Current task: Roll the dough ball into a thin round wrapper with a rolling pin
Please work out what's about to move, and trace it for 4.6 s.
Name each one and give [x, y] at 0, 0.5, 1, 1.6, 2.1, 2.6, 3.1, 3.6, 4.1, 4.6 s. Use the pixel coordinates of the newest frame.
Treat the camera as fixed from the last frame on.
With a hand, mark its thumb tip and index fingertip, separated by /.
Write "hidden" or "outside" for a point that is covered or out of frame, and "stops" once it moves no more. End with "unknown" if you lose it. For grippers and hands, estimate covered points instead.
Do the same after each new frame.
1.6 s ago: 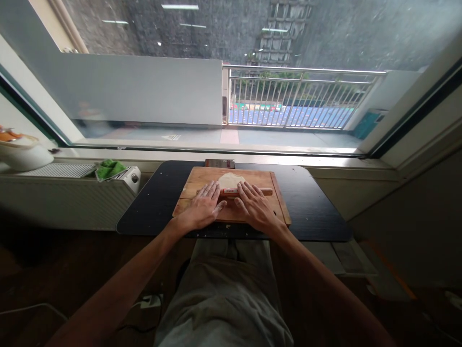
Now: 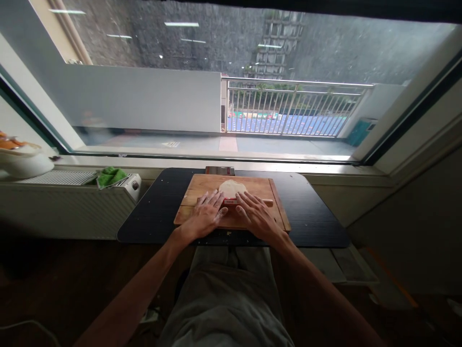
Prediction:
wooden rolling pin with red label: [232, 202] [231, 197] [233, 184] [231, 195] [232, 188] [232, 194] [232, 191] stops
left hand: [225, 208]/[224, 194] [226, 195]/[224, 183] [229, 171]/[225, 162] [227, 189]/[224, 178] [230, 178]/[227, 169] [225, 182]/[223, 173] [226, 174]/[223, 163] [225, 182]/[225, 165] [226, 173]/[222, 161] [226, 172]/[220, 162]
right hand: [236, 207]/[233, 194] [238, 196]/[234, 185] [236, 173]/[237, 166] [234, 192]/[236, 179] [236, 181]/[236, 173] [240, 184]/[240, 172] [239, 179]/[238, 168] [240, 184]/[239, 168] [237, 175]/[238, 165] [234, 174]/[236, 166]

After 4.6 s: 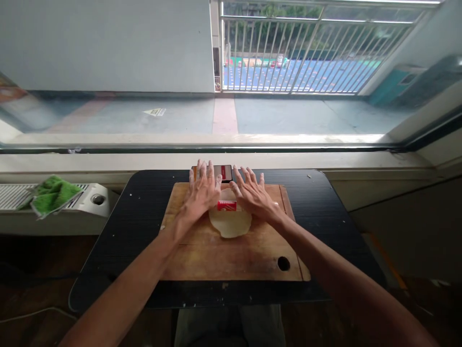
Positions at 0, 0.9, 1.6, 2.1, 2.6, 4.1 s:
wooden rolling pin with red label: [227, 205] [229, 214] [229, 212] [230, 218] [229, 220] [228, 213]
left hand: [220, 178]/[211, 161] [220, 193]/[215, 172] [220, 195]/[218, 173] [222, 201]/[218, 178] [214, 202]/[211, 183] [218, 192]/[219, 173]
right hand: [231, 184]/[233, 167] [228, 197]/[228, 177] [225, 197]/[227, 176] [225, 201]/[226, 179] [238, 202]/[238, 182] [237, 193]/[240, 173]

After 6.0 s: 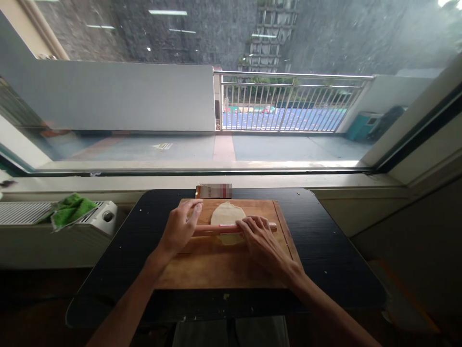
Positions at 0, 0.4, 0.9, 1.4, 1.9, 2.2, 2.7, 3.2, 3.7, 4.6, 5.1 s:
wooden rolling pin with red label: [231, 228] [233, 227] [261, 215] [260, 200] [253, 196] [252, 197] [241, 199] [235, 203] [229, 233] [231, 242] [232, 233]
left hand: [202, 204]/[205, 202] [217, 202]/[218, 201] [227, 204]/[228, 205] [226, 212]/[230, 208] [228, 211]/[230, 207] [228, 219]/[231, 214] [225, 239]/[226, 246] [222, 233]/[225, 220] [215, 216]/[217, 213] [215, 223]/[219, 209] [216, 211]/[219, 198]
right hand: [249, 232]/[236, 224] [246, 231]/[234, 224] [270, 218]/[263, 209] [267, 209]/[265, 200] [261, 205]/[258, 195] [260, 207]/[257, 198] [248, 209]/[245, 204] [241, 213]/[236, 209] [242, 238]/[237, 230] [235, 234]/[233, 213] [233, 217]/[234, 200]

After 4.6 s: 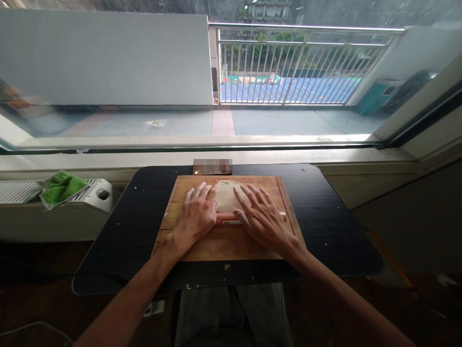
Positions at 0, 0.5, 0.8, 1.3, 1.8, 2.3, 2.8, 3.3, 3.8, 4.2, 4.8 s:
wooden rolling pin with red label: [231, 218] [233, 210] [232, 204] [231, 207] [232, 206] [231, 198] [230, 210] [233, 193] [231, 201] [247, 196] [257, 185]
left hand: [214, 199]/[219, 186] [215, 187]/[219, 174] [215, 182]/[217, 170] [217, 187]/[218, 169] [220, 188]/[220, 172] [217, 169]/[215, 160] [219, 194]/[217, 178] [216, 163]/[215, 157] [217, 184]/[216, 174] [222, 182]/[219, 176] [230, 186]/[227, 180]
right hand: [235, 210]/[233, 189] [234, 194]/[234, 176] [232, 186]/[233, 170] [232, 193]/[234, 173] [231, 194]/[233, 174] [236, 169]/[236, 156] [232, 198]/[232, 178] [237, 163]/[236, 150] [236, 200]/[233, 188] [248, 201]/[248, 196] [266, 194]/[266, 194]

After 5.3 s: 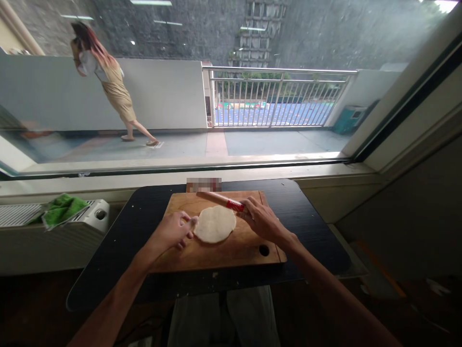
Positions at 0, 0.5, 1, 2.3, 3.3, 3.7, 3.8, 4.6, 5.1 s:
wooden rolling pin with red label: [231, 203] [214, 231] [216, 224] [215, 228] [215, 224] [218, 210] [216, 217] [216, 209] [216, 216]
left hand: [196, 214]/[191, 220] [201, 214]/[203, 205] [204, 201]/[204, 187] [202, 206]/[200, 190] [205, 206]/[204, 192] [204, 187]/[203, 180] [204, 194]/[204, 185] [208, 187]/[206, 178] [211, 199]/[210, 185]
right hand: [238, 211]/[239, 208] [220, 224]/[219, 210] [222, 206]/[225, 189] [219, 212]/[221, 194] [219, 210]/[221, 192] [217, 192]/[220, 179] [216, 199]/[220, 184] [215, 192]/[219, 179] [214, 201]/[217, 185]

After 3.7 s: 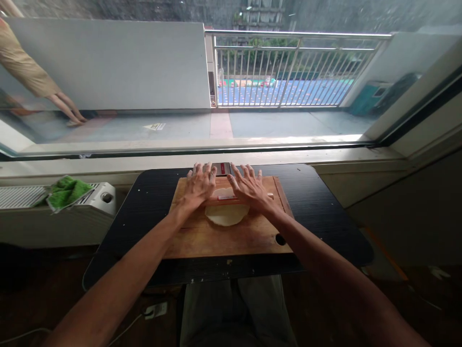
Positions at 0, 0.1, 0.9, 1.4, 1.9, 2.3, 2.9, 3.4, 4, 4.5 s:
wooden rolling pin with red label: [227, 197] [226, 204] [226, 195] [226, 203] [225, 200] [225, 203] [225, 198] [226, 198] [229, 197] [232, 182]
left hand: [213, 171]/[211, 164] [213, 179]/[212, 169] [218, 171]/[214, 162] [222, 185]/[219, 169] [217, 176]/[214, 164] [217, 179]/[215, 168] [218, 178]/[215, 167] [219, 197]/[215, 184] [216, 201]/[216, 199] [206, 187]/[206, 178]
right hand: [228, 177]/[230, 163] [227, 185]/[230, 169] [225, 178]/[228, 163] [225, 187]/[227, 169] [222, 183]/[226, 166] [223, 189]/[226, 166] [221, 184]/[225, 168] [222, 183]/[215, 170] [243, 198]/[234, 194] [245, 189]/[241, 185]

